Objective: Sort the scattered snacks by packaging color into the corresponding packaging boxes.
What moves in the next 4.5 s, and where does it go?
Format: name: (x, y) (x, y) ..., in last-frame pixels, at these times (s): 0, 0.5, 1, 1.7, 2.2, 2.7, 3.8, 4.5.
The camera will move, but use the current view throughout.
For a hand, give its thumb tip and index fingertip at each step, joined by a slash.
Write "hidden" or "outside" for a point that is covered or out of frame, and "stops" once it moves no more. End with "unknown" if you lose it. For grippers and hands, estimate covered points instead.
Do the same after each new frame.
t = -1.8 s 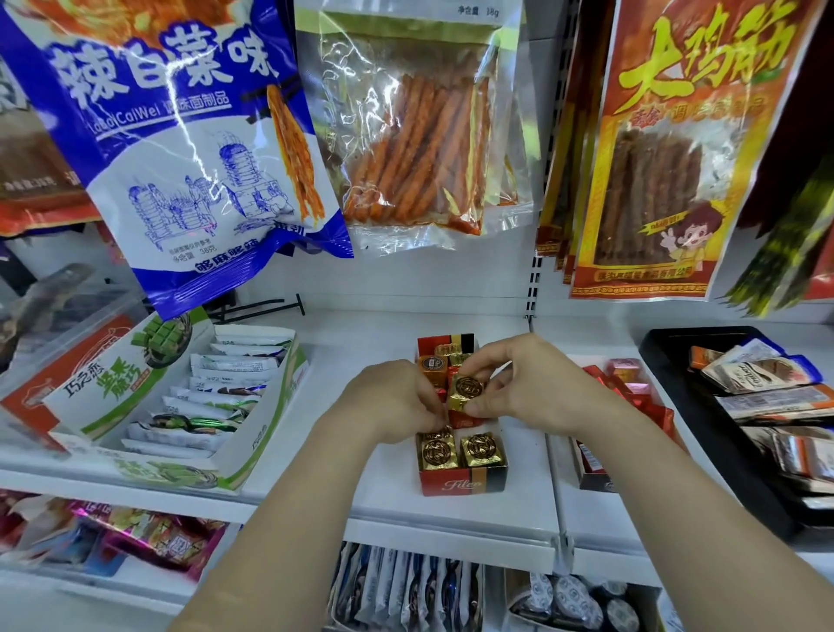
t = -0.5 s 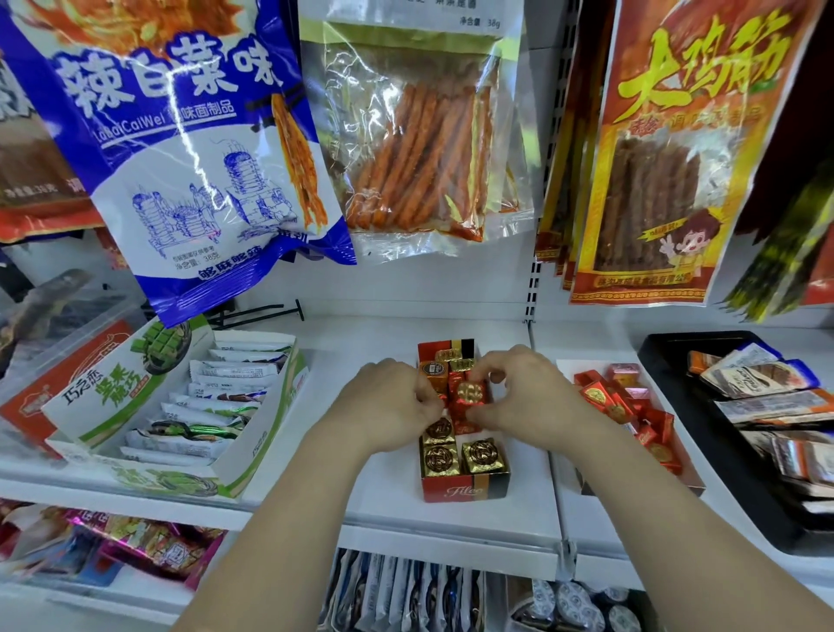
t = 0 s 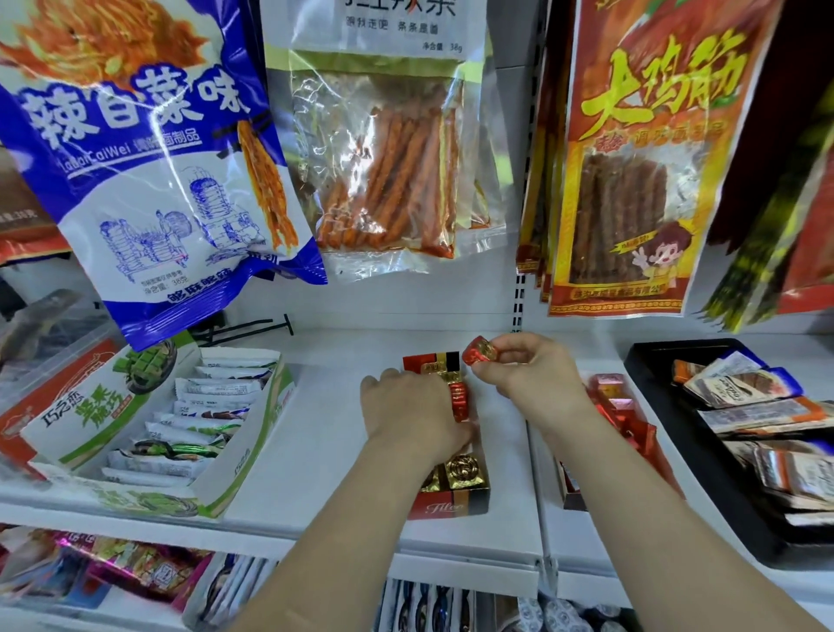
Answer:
gold square chocolate: hidden hidden hidden (431, 371) (431, 371) (441, 383) (449, 441) (458, 444)
red and gold square candy: (480, 352) (456, 381) (430, 391) hidden hidden hidden hidden hidden
left hand: (473, 412)/(434, 405) (440, 364)/(411, 395) (405, 365)/(372, 393) (425, 384)/(389, 409) (445, 405)/(408, 393) (447, 405)/(408, 406) (404, 383)/(422, 379) (421, 352)/(432, 352)
right hand: (471, 363)/(483, 348) (450, 403)/(448, 365) (406, 415)/(405, 389) (456, 372)/(445, 361) (432, 380)/(463, 377) (447, 388)/(456, 380) (447, 424)/(450, 422) (464, 400)/(453, 387)

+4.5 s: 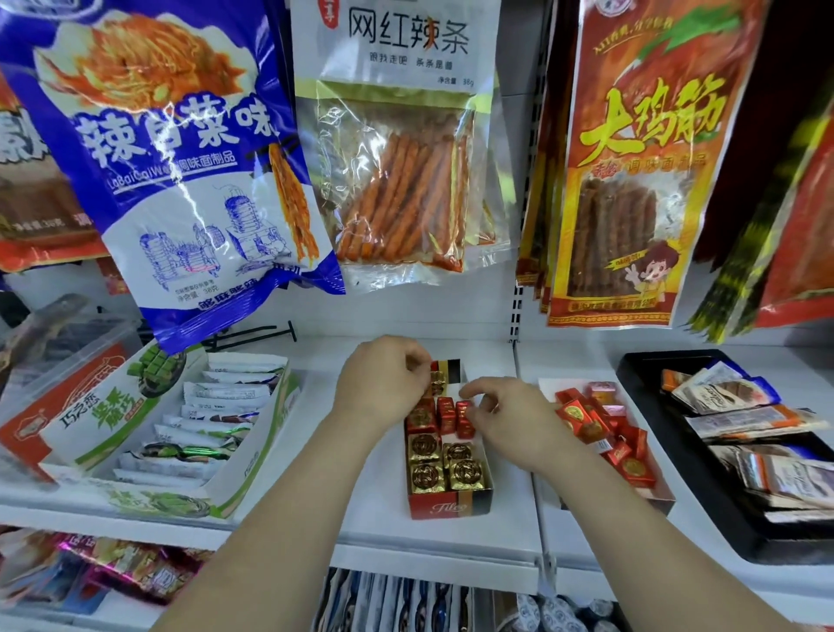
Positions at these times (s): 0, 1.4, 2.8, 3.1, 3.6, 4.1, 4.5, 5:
red and gold square candy: (447, 414) (447, 414) (447, 414) (447, 414) (447, 406) (435, 366) (421, 365) (415, 373)
red and gold square candy: (465, 418) (465, 418) (465, 418) (465, 418) (466, 407) (457, 414) (451, 414) (443, 411)
left hand: (426, 358)/(436, 359) (474, 404)/(474, 406) (439, 449)/(437, 431) (432, 423)/(435, 422) (448, 412)/(449, 381) (445, 372)/(440, 357) (436, 355)/(442, 349) (434, 365)/(437, 363)
right hand: (467, 405)/(455, 393) (469, 417)/(458, 411) (453, 432)/(460, 436) (459, 386)/(458, 393) (462, 412)/(456, 401) (451, 411)/(447, 395) (450, 407)/(454, 414) (438, 413)/(460, 412)

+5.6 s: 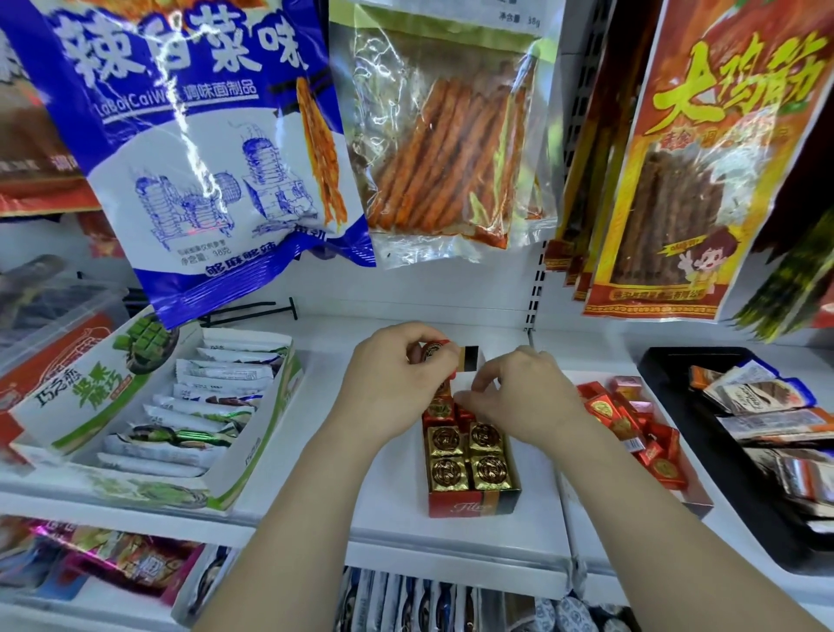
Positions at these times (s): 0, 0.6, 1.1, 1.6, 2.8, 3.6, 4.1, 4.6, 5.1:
red and gold square candy: (431, 352) (442, 371) (440, 399) (438, 401) (438, 385) stops
red and gold square candy: (465, 408) (485, 404) (484, 403) (472, 400) (471, 412) stops
red and gold square candy: hidden hidden hidden hidden hidden (468, 358) (480, 388) (470, 402) hidden
left hand: (452, 341)/(459, 347) (468, 362)/(471, 362) (454, 411)/(469, 386) (455, 404)/(467, 380) (454, 395)/(451, 351) (454, 334)/(470, 362) (439, 390)/(446, 378) (449, 406)/(446, 381) (430, 389)/(433, 383)
right hand: (454, 390)/(471, 389) (487, 389)/(472, 377) (475, 405)/(468, 387) (473, 415)/(470, 383) (469, 401)/(469, 393) (470, 371)/(461, 330) (470, 402)/(470, 368) (468, 398)/(461, 387) (450, 365)/(434, 356)

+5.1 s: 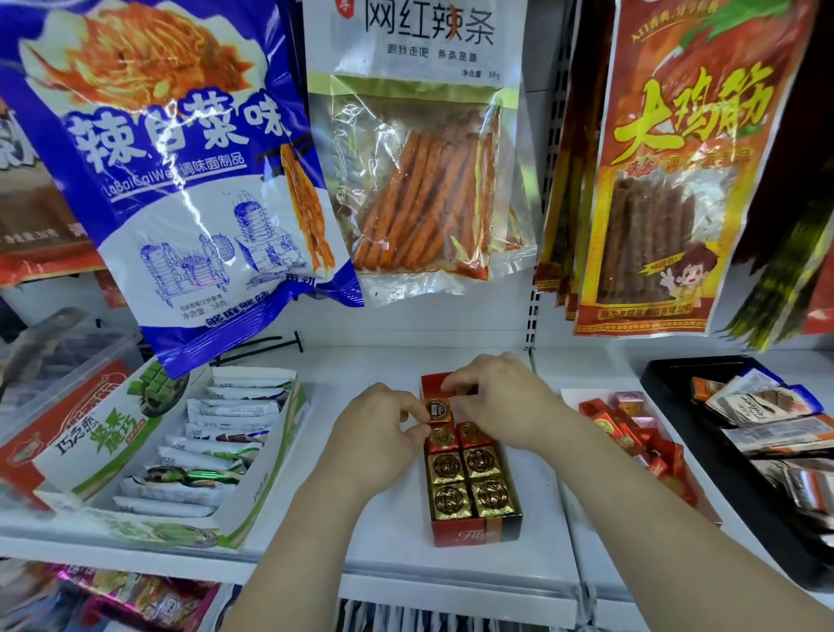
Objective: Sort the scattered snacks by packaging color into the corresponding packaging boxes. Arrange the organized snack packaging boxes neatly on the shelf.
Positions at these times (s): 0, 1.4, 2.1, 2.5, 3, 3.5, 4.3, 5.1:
red and black Filon box: (473, 512) (473, 512) (473, 512) (473, 512) (473, 512) (473, 512) (467, 493) (381, 441)
red and gold square candy: (439, 410) (381, 424) stops
red and gold square candy: hidden (460, 383) (469, 398) (461, 415) (391, 413) stops
left hand: (431, 417)/(434, 411) (458, 381)/(449, 365) (436, 407)/(445, 397) (440, 412)/(447, 414) (442, 416)/(446, 418) (459, 419)/(463, 413) (461, 426)/(419, 392) (402, 478)/(346, 395)
right hand: (449, 392)/(435, 383) (464, 389)/(459, 372) (455, 407)/(460, 391) (459, 405)/(461, 405) (475, 393)/(483, 402) (481, 410)/(489, 410) (496, 434)/(487, 451) (461, 425)/(454, 397)

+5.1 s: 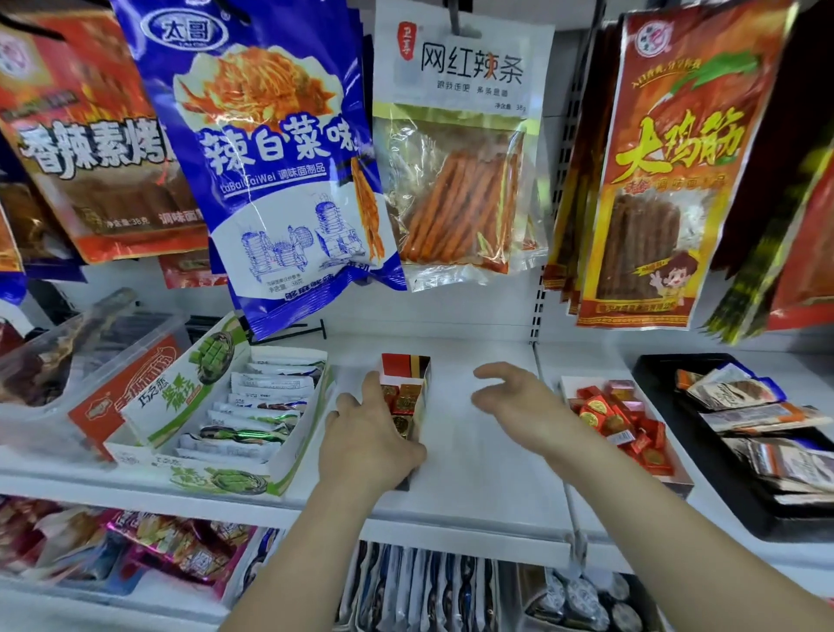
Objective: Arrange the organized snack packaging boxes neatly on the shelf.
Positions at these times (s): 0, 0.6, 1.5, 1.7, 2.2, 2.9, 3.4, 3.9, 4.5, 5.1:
red and black Filon box: (404, 410) (386, 429) stops
dark brown box of red candies: (623, 430) (663, 448) (619, 471) (605, 473) (611, 471) stops
red candy with gold seal: hidden hidden hidden hidden hidden hidden (576, 437) (594, 421) (584, 426) (582, 434)
left hand: (422, 442)/(374, 372) (602, 440)/(580, 406) (571, 478)/(542, 422) (547, 472)/(529, 427) (543, 461)/(528, 445) (521, 400)/(529, 385) (588, 457)/(552, 442) (574, 453)/(553, 438) (539, 394)/(543, 392) (526, 396)/(523, 407)
right hand: (476, 397)/(469, 375) (663, 424)/(656, 408) (590, 460)/(573, 438) (580, 456)/(561, 444) (584, 441)/(559, 408) (565, 431)/(574, 427) (573, 432)/(576, 428) (591, 422)/(589, 415) (587, 430)/(580, 422) (585, 429)/(570, 426)

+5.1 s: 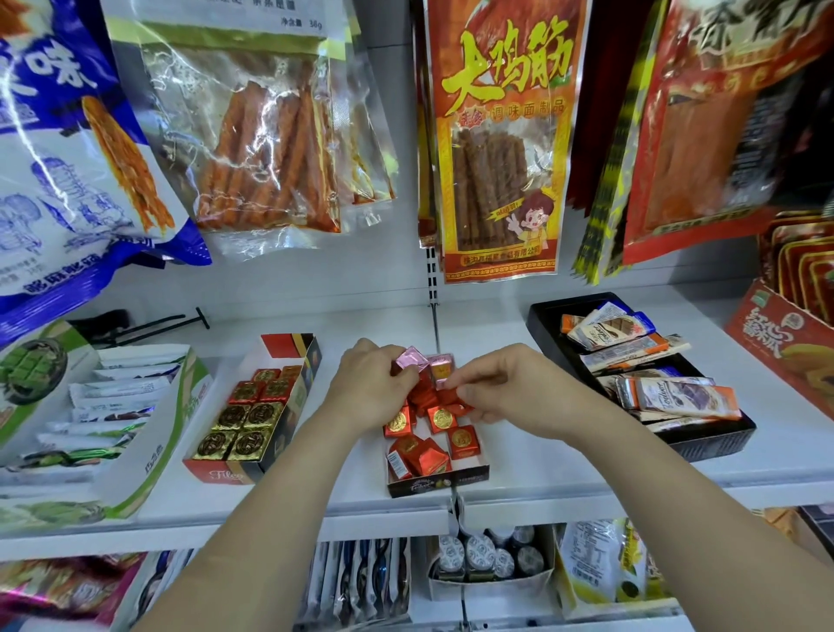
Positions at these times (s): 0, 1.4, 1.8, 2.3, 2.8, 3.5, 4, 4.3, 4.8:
red candy with gold seal: (451, 397) (461, 433) (465, 455) stops
red candy with gold seal: hidden hidden (469, 386) (463, 429) (461, 448) (436, 385) (435, 402) (432, 436) (434, 460)
left hand: (412, 363)/(412, 374) (445, 433)/(440, 426) (450, 462)/(449, 432) (445, 441)/(451, 427) (444, 452)/(433, 433) (417, 404)/(425, 398) (431, 386)/(435, 373) (426, 426)/(427, 406) (430, 446)/(447, 443)
right hand: (458, 391)/(443, 390) (448, 460)/(437, 426) (450, 396)/(456, 381) (451, 447)/(439, 412) (454, 460)/(441, 441) (447, 389)/(432, 384) (438, 393)/(429, 387) (432, 428)/(427, 414) (442, 443)/(443, 433)

